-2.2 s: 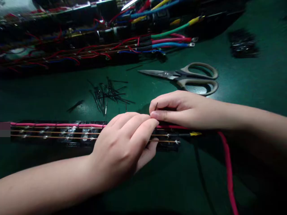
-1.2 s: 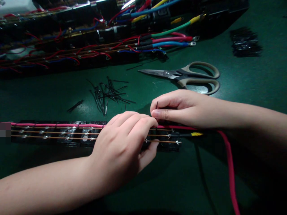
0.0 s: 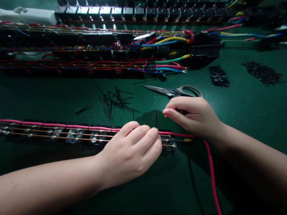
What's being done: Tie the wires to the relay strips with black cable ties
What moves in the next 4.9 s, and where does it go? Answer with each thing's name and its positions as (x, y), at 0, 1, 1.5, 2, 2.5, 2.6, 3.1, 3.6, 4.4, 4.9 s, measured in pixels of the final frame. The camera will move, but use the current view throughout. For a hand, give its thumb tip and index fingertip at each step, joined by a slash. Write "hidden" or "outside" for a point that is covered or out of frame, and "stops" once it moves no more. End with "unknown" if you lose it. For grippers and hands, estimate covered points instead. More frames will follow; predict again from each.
grey-handled scissors: (175, 94) (186, 101) (199, 106) (206, 131) (205, 134) (205, 134) (203, 134) stops
right hand: (162, 110)/(167, 117) (194, 107)/(193, 100) (199, 123)/(199, 108) (221, 155)/(213, 137) (218, 158)/(220, 137) (218, 159)/(219, 137) (216, 156)/(216, 138) (215, 157)/(215, 140) (211, 154)/(219, 142) (213, 155)/(220, 142)

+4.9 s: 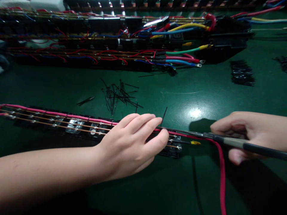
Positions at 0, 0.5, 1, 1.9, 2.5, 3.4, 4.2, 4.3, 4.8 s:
black relay strip with red wire: (91, 128) (91, 127) (91, 128) (91, 128) (89, 128) (89, 128) (95, 132) (100, 134) (108, 139)
grey-handled scissors: (213, 137) (212, 137) (213, 137) (213, 137) (210, 135) (209, 134) (217, 137) (216, 138) (215, 150)
black cable tie: (164, 115) (166, 123) (167, 132) (166, 124) (161, 118) (155, 110) stops
left hand: (154, 143)/(164, 132) (155, 146)/(165, 132) (155, 147)/(168, 132) (156, 146)/(168, 127) (158, 140)/(162, 119) (157, 138)/(162, 116) (142, 157)/(153, 145) (146, 164)/(156, 153) (153, 176)/(163, 159)
right hand: (225, 163)/(234, 149) (223, 161)/(236, 149) (221, 163)/(234, 150) (216, 158)/(231, 154) (214, 155)/(226, 148) (210, 152)/(224, 146) (228, 166)/(215, 148) (229, 168)/(216, 149) (232, 184)/(225, 161)

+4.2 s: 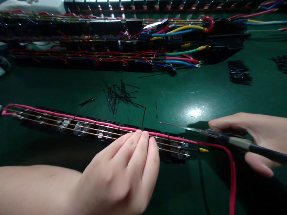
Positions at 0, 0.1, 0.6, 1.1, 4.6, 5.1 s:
black relay strip with red wire: (99, 131) (104, 134) (111, 139) (111, 139) (107, 134) (106, 135)
grey-handled scissors: (217, 136) (217, 136) (215, 149) (212, 150) hidden (210, 146)
left hand: (145, 156)/(156, 144) (149, 163)/(159, 152) (157, 174)/(166, 157) (154, 174)/(166, 158) (149, 129)/(160, 129) (148, 127)/(159, 122)
right hand: (229, 163)/(216, 146) (230, 165)/(216, 147) (234, 181)/(226, 159) (225, 177)/(220, 160) unknown

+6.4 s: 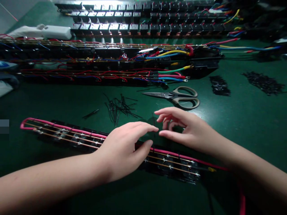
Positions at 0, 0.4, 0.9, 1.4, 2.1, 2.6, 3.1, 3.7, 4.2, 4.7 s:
left hand: (149, 138)/(157, 131) (149, 137)/(157, 127) (149, 138)/(157, 127) (150, 140)/(154, 138) (151, 142)/(152, 144) stops
right hand: (161, 130)/(155, 114) (157, 136)/(150, 118) (156, 133)/(151, 117) (154, 126)/(151, 112) (153, 99)/(149, 99) (140, 91)/(139, 94) (142, 95)/(140, 97) (158, 108)/(147, 110) (156, 107)/(145, 108) (157, 110)/(146, 111)

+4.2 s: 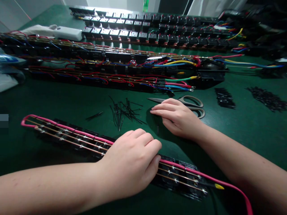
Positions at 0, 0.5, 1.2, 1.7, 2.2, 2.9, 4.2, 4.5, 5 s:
right hand: (162, 114)/(150, 114) (163, 117)/(151, 118) (163, 119)/(150, 118) (146, 119)/(141, 106) (156, 112)/(153, 113) (161, 116)/(144, 106) (162, 114)/(152, 116) (159, 119)/(147, 116) (157, 116)/(148, 116)

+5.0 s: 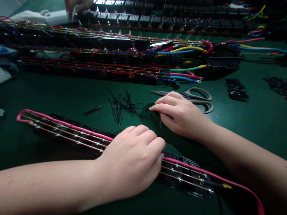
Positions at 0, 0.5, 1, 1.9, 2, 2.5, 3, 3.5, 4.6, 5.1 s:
black relay strip with red wire: (113, 149) (114, 149) (115, 149) (112, 149) (112, 149) (113, 149) (114, 149) (119, 154) stops
left hand: (160, 150)/(159, 152) (160, 148)/(159, 150) (160, 149)/(159, 150) (159, 150)/(159, 151) (159, 150)/(159, 150) (159, 150)/(158, 151) (159, 148)/(158, 150) (116, 117)/(111, 123) (97, 108)/(93, 112) (106, 118)/(102, 121)
right hand: (160, 111)/(149, 111) (156, 105)/(153, 108) (155, 110)/(152, 109) (169, 122)/(168, 123) (169, 121)/(167, 122) (171, 123)/(166, 120) (165, 120)/(164, 119) (167, 120)/(164, 119) stops

